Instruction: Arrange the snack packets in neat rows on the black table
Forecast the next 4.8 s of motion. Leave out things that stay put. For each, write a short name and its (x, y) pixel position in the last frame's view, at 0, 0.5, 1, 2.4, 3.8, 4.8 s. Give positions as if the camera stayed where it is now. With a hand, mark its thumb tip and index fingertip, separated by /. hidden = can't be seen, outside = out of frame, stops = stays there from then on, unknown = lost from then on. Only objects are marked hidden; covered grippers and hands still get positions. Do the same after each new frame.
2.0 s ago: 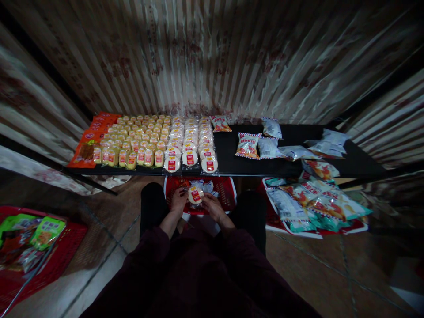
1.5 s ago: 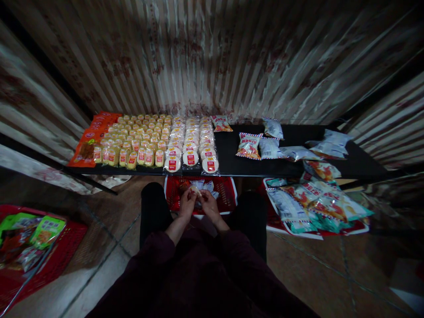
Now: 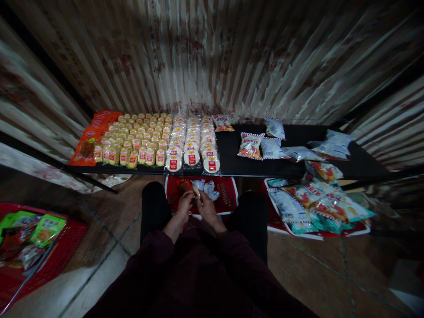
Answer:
round white cake packet with red label: (196, 192) (196, 193) (192, 191) (192, 164) (193, 161) (193, 160)
left hand: (194, 194)/(194, 192) (195, 198)/(192, 195) (188, 195)/(186, 190) (186, 173)/(186, 161) (191, 172)/(195, 167) (191, 171)/(195, 161)
right hand: (198, 197)/(195, 190) (203, 194)/(198, 191) (199, 195)/(197, 189) (195, 179)/(200, 163) (206, 168)/(212, 156) (202, 159)/(209, 147)

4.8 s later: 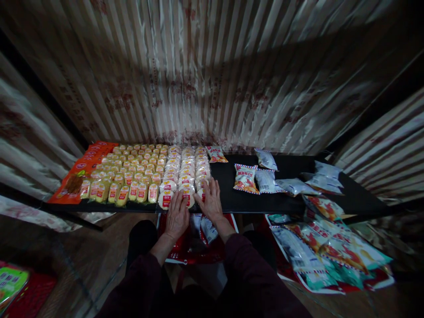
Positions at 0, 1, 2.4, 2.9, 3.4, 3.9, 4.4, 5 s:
left hand: (184, 209)/(188, 197) (186, 207)/(188, 194) (194, 206)/(191, 191) (195, 202)/(193, 187) (193, 201)/(193, 187) (194, 204)/(192, 188) stops

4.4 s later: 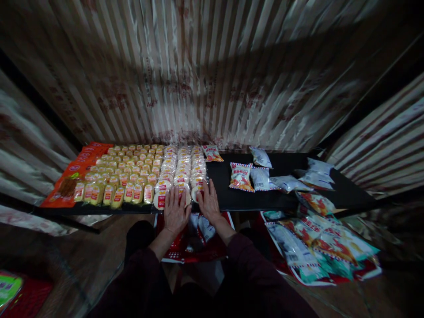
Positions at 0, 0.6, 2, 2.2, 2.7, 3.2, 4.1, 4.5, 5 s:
left hand: (190, 205)/(185, 190) (190, 205)/(187, 190) (198, 193)/(192, 178) (198, 193)/(192, 178) (198, 190)/(193, 174) (201, 187)/(195, 173) (201, 187)/(197, 173) (200, 184)/(196, 171) (200, 163)/(195, 154)
right hand: (199, 193)/(203, 180) (196, 195)/(197, 183) (200, 178)/(202, 171) (200, 178)/(201, 171) (204, 172)/(207, 166) (203, 168)/(203, 164) (208, 163)/(207, 158) (207, 158)/(206, 155) (201, 149)/(200, 147)

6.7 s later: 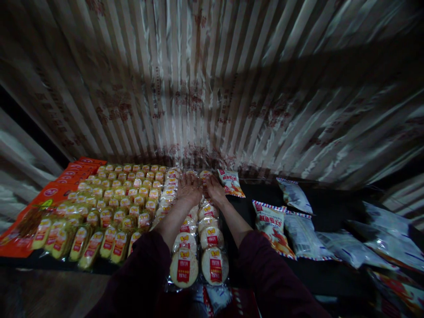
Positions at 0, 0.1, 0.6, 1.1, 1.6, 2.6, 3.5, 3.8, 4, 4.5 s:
left hand: (201, 186)/(196, 177) (201, 186)/(196, 176) (202, 191)/(198, 179) (193, 251)/(188, 224) (184, 259)/(178, 232) (184, 260)/(177, 234) (183, 266)/(178, 241) (186, 299)/(191, 270) outside/(196, 302) unknown
right hand: (207, 178)/(205, 176) (208, 178)/(205, 176) (209, 181)/(205, 176) (210, 242)/(210, 219) (195, 251)/(197, 228) (196, 248)/(198, 227) (197, 262)/(201, 238) (196, 290)/(190, 264) outside/(191, 298) outside

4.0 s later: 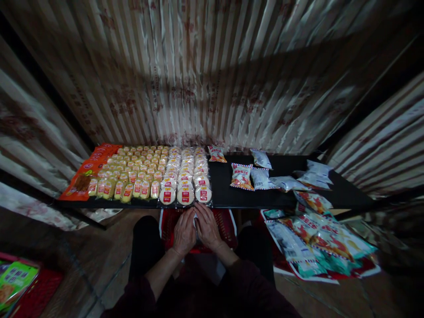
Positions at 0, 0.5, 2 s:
right hand: (198, 221)/(193, 208) (198, 244)/(197, 247) (203, 234)/(201, 236)

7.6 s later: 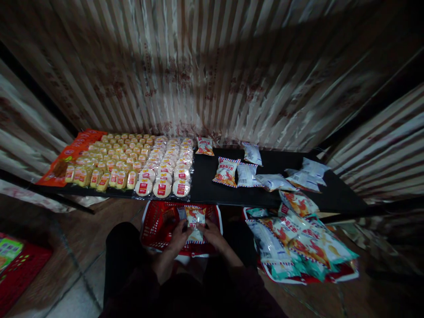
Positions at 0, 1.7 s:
white and orange snack bag with striped edges: (195, 223) (191, 233)
right hand: (196, 225)/(197, 224) (202, 220)/(202, 214)

